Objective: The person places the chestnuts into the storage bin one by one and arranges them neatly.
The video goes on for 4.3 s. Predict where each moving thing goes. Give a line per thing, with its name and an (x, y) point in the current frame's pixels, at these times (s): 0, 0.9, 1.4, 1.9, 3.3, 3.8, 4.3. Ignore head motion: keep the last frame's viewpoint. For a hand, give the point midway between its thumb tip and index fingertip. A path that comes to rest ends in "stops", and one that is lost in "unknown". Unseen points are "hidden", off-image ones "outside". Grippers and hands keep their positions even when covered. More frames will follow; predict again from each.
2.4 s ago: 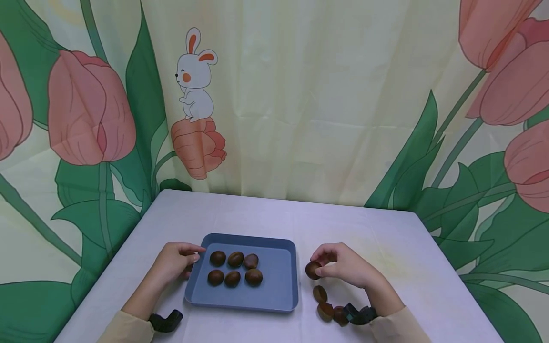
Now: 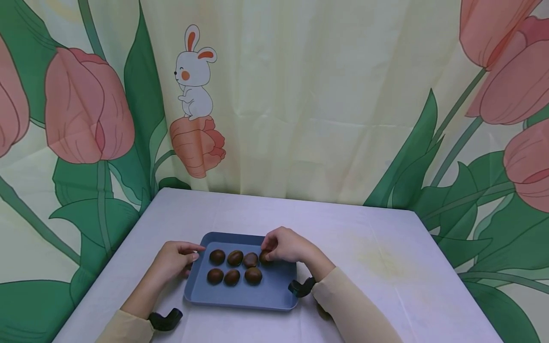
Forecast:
right hand: (266, 258) (269, 260) (271, 258) (276, 253) (312, 269) (318, 284) (319, 292)

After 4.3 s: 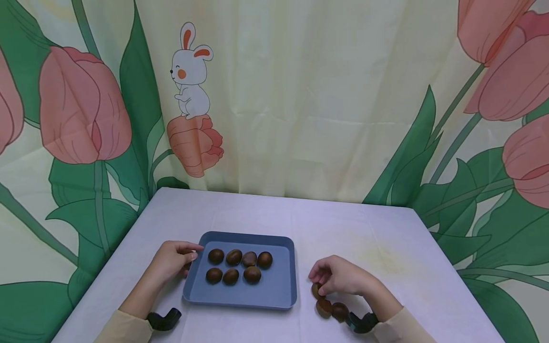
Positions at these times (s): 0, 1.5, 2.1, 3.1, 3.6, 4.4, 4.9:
oval brown chestnut: (317, 291) (313, 281) (297, 271) (268, 266) (271, 274) (267, 279) (263, 280)
right hand: (318, 290) (315, 282) (298, 271) (269, 267) (271, 274) (267, 278) (266, 277)

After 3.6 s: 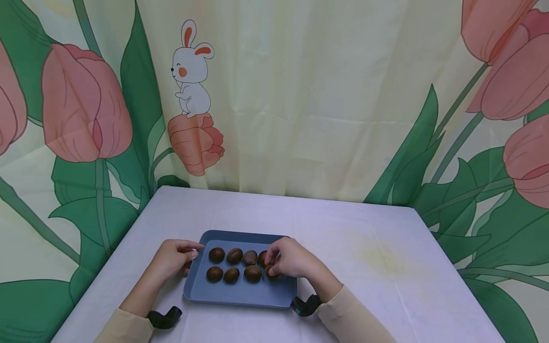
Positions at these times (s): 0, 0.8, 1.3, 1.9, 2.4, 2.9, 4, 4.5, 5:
right hand: (272, 273) (268, 276) (267, 276) (271, 271) (274, 267) (286, 264) (324, 294) (326, 307) (327, 307)

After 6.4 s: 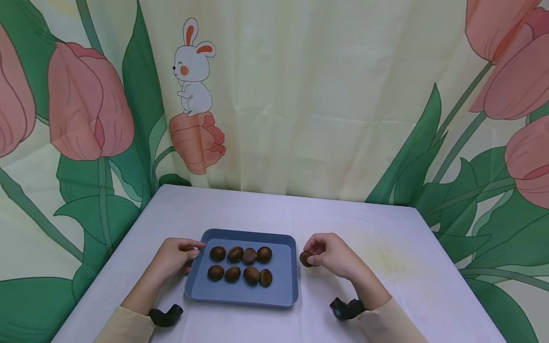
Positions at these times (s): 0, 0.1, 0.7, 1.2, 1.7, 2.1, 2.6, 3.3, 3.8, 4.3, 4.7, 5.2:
brown chestnut: (306, 258) (303, 256) (288, 250) (282, 251) (280, 253) stops
right hand: (311, 259) (308, 256) (291, 250) (283, 251) (281, 253) (280, 254) (280, 254) (282, 252) (282, 251) (287, 250) (294, 253) (309, 259)

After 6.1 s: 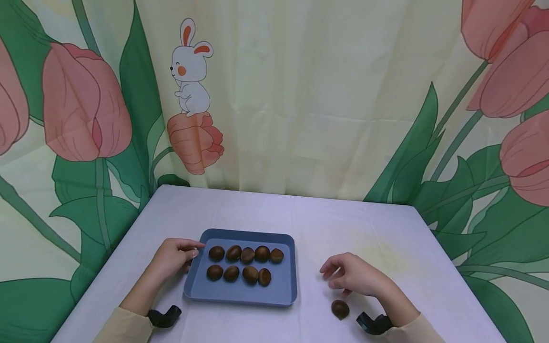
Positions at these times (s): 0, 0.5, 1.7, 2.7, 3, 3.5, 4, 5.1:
dark brown chestnut: (340, 309) (340, 309) (336, 304) (324, 280) (314, 273) (296, 266) (283, 268) (278, 274)
right hand: (329, 283) (337, 299) (339, 306) (326, 283) (316, 275) (298, 268) (284, 270) (279, 278)

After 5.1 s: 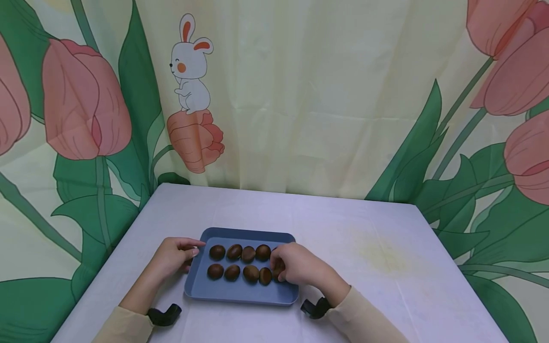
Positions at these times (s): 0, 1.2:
right hand: (280, 277) (278, 256)

